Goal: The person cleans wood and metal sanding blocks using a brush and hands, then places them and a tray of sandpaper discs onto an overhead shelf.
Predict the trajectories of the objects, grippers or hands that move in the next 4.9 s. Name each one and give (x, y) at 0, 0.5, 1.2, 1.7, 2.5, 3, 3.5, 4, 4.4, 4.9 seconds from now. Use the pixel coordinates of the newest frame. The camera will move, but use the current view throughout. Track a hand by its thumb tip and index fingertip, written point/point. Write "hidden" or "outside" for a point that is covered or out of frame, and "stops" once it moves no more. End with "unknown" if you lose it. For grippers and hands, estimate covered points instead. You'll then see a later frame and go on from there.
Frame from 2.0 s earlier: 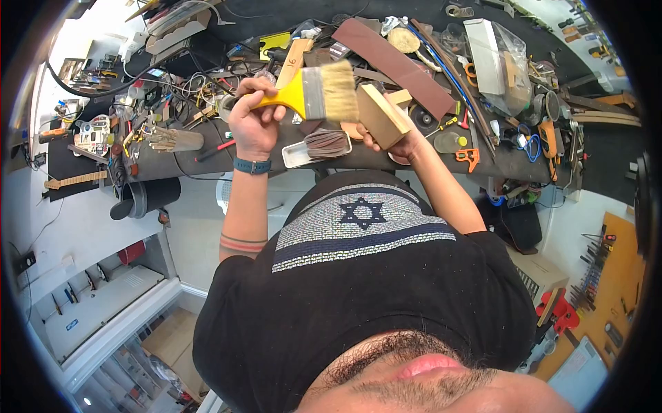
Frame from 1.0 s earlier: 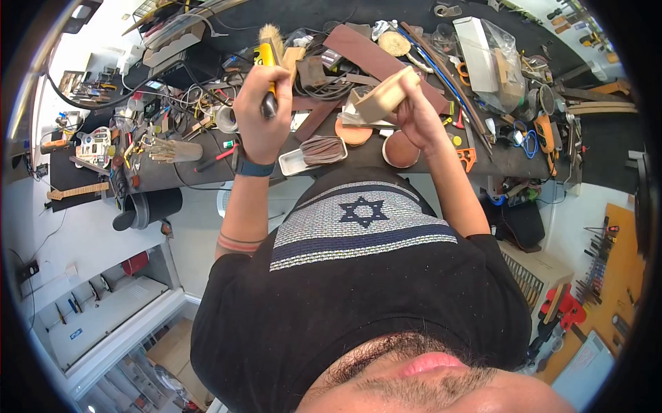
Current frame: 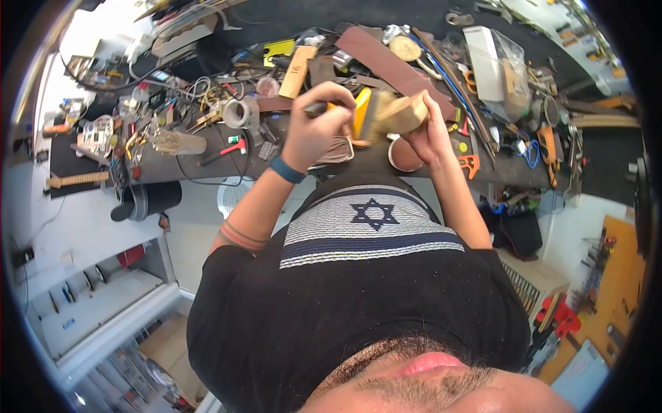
yellow-handled paintbrush: (364, 114) (348, 102) (385, 70) stops
wide wooden sanding block: (403, 114) (401, 138) (430, 167) (419, 147) (403, 134) (370, 150) (408, 199) (387, 194) (353, 168) (319, 148)
wooden sanding block marked 16: (297, 71) (297, 71) (299, 61) (286, 84) (295, 79) stops
left hand: (346, 113)/(351, 111) (361, 129)/(365, 122) (300, 86)/(282, 73) (294, 106)/(295, 98) (311, 117)/(306, 101) (339, 157)/(370, 166) (405, 169)/(419, 175) (387, 158)/(411, 174) (349, 128)/(386, 128) (301, 119)/(340, 96)
right hand: (428, 96)/(407, 95) (418, 119)/(400, 121) (447, 154)/(430, 153) (444, 126)/(414, 112) (394, 157)/(402, 112) (390, 149)/(387, 128) (397, 217)/(419, 201) (397, 209)/(403, 191) (354, 172)/(402, 141) (320, 152)/(352, 115)

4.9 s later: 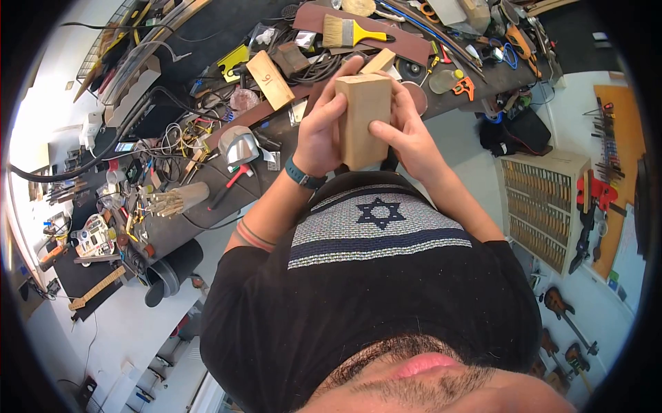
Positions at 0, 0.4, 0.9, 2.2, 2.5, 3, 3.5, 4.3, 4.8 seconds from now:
wide wooden sanding block: (364, 120) (377, 123) (400, 104) (417, 105) (453, 158) (430, 169) (425, 165) (433, 124) hidden
left hand: (339, 95)/(356, 61) (379, 148)/(362, 76) (386, 133)/(366, 67) (392, 148)/(403, 99) (440, 177)/(458, 155) (399, 154)/(397, 149) (388, 135)/(388, 133) (389, 129)/(387, 131) (443, 168)/(441, 167)
right hand: (374, 122)/(377, 75) (386, 107)/(362, 97) (433, 101)/(424, 75) (399, 135)/(428, 70) (466, 147)/(444, 140) (435, 163)/(431, 168) (429, 159)/(428, 164) (433, 127)/(433, 128) (425, 164)/(426, 163)

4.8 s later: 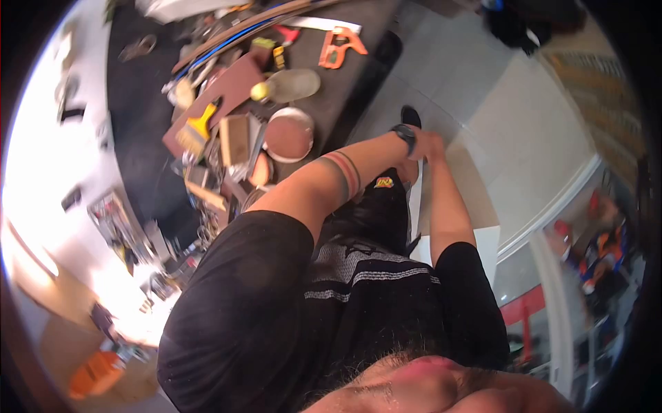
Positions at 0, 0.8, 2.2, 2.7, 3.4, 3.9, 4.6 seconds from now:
pale wooden sanding block: (235, 140) (235, 140) (203, 209) (359, 154) (426, 154) (439, 155) hidden
left hand: (421, 152)/(424, 148) (240, 256)/(235, 243) (202, 264)/(195, 233) (279, 233)/(293, 216) (374, 124)/(374, 119) (368, 120)/(367, 115) (375, 153)/(377, 143)
right hand: (420, 137)/(424, 133) (234, 161)/(214, 160) (162, 267)/(145, 238) (312, 153)/(310, 155) (428, 148)/(435, 149) (439, 149)/(446, 152) (399, 129)/(399, 124)

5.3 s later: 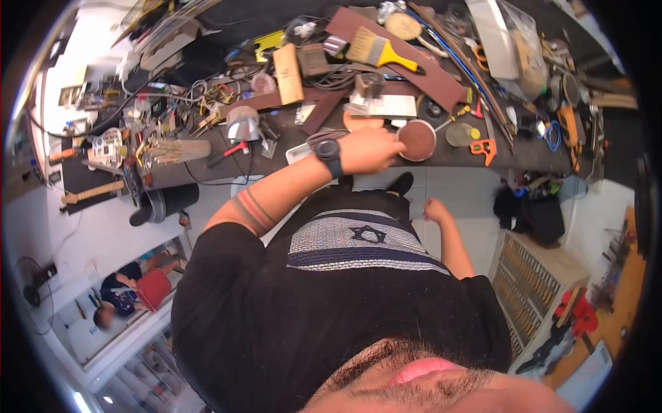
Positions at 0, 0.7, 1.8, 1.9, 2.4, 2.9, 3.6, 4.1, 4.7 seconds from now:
yellow-handled paintbrush: (381, 52) (381, 52) (381, 52) (381, 52) (373, 50) (387, 107) (276, 48) (365, 109) (270, 70)
metal sanding block: (386, 105) (376, 104) (411, 101) (424, 105) (433, 129) (402, 97) (390, 102) (390, 99) (410, 95)
small clear plastic packet: (359, 103) (359, 103) (391, 118) (384, 117) (356, 111) stops
left hand: (387, 162)/(397, 151) (307, 150)/(314, 136) (368, 120)/(374, 109) (359, 92)/(366, 89) (389, 56)/(395, 51) (372, 76)/(376, 73) (272, 44)/(273, 38) (331, 81)/(340, 77) (256, 62)/(257, 59)
right hand: (422, 208)/(421, 207) (385, 110)/(380, 97) (421, 68)/(387, 75) (435, 71)/(395, 76) (466, 105)/(417, 105) (434, 73)/(388, 86) (401, 75)/(380, 74) (396, 73)/(369, 85) (428, 58)/(382, 73)

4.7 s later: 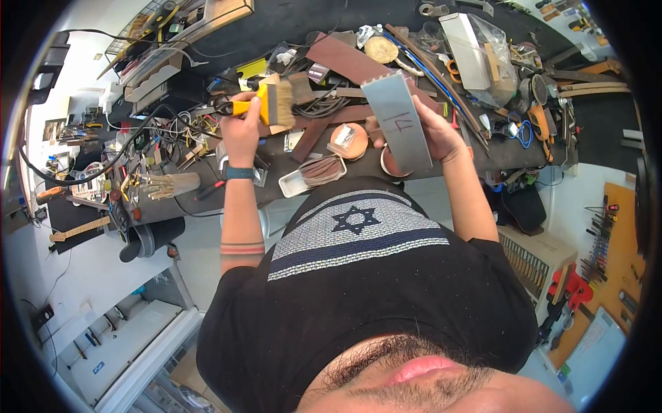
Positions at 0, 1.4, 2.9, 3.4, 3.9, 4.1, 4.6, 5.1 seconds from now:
yellow-handled paintbrush: (265, 104) (292, 121) (328, 102) (318, 108) (318, 142) (321, 141) (319, 152) (329, 142)
metal sanding block: (398, 123) (397, 131) (369, 139) (365, 134) (354, 122) (353, 122) (344, 122) (361, 124)
left hand: (254, 99)/(254, 95) (288, 116)/(287, 108) (330, 100)/(337, 100) (315, 98)/(322, 98) (343, 137)/(331, 137) (350, 146)/(336, 141) (350, 149)/(349, 139) (345, 137)/(338, 137)
right hand: (416, 92)/(375, 107) (417, 90)/(384, 100) (372, 105)/(349, 114) (365, 105)/(341, 118) (349, 105)/(344, 96) (353, 88)/(348, 84) (343, 85)/(337, 87) (380, 92)/(338, 102)

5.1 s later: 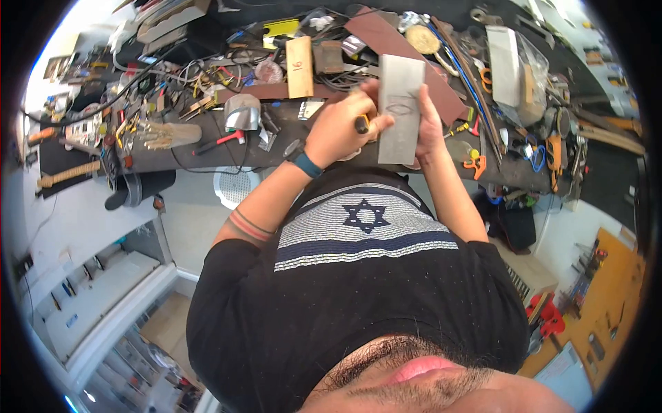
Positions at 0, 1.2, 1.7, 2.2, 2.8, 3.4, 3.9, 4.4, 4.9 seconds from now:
yellow-handled paintbrush: (363, 121) (322, 116) (335, 85) (347, 70) hidden hidden (277, 81) stops
metal sanding block: (399, 109) (391, 126) (391, 122) (406, 135) (419, 134) (445, 134) (421, 115) (404, 114) (396, 117)
gray abrasive pad: hidden hidden hidden hidden hidden (417, 16) (416, 75) (368, 37) (416, 135)
left hand: (382, 119)/(374, 117) (341, 108)/(341, 117) (348, 77)/(346, 83) (355, 68)/(352, 73) (366, 36)/(379, 28) (413, 24)/(411, 10) (407, 97)/(416, 80) (381, 68)/(382, 49) (385, 124)/(415, 124)
right hand: (428, 84)/(381, 81) (396, 91)/(373, 105) (398, 86)/(376, 101) (417, 98)/(390, 108) (432, 115)/(411, 117) (466, 124)/(439, 113) (434, 93)/(407, 92) (417, 88)/(390, 92) (409, 91)/(385, 94)

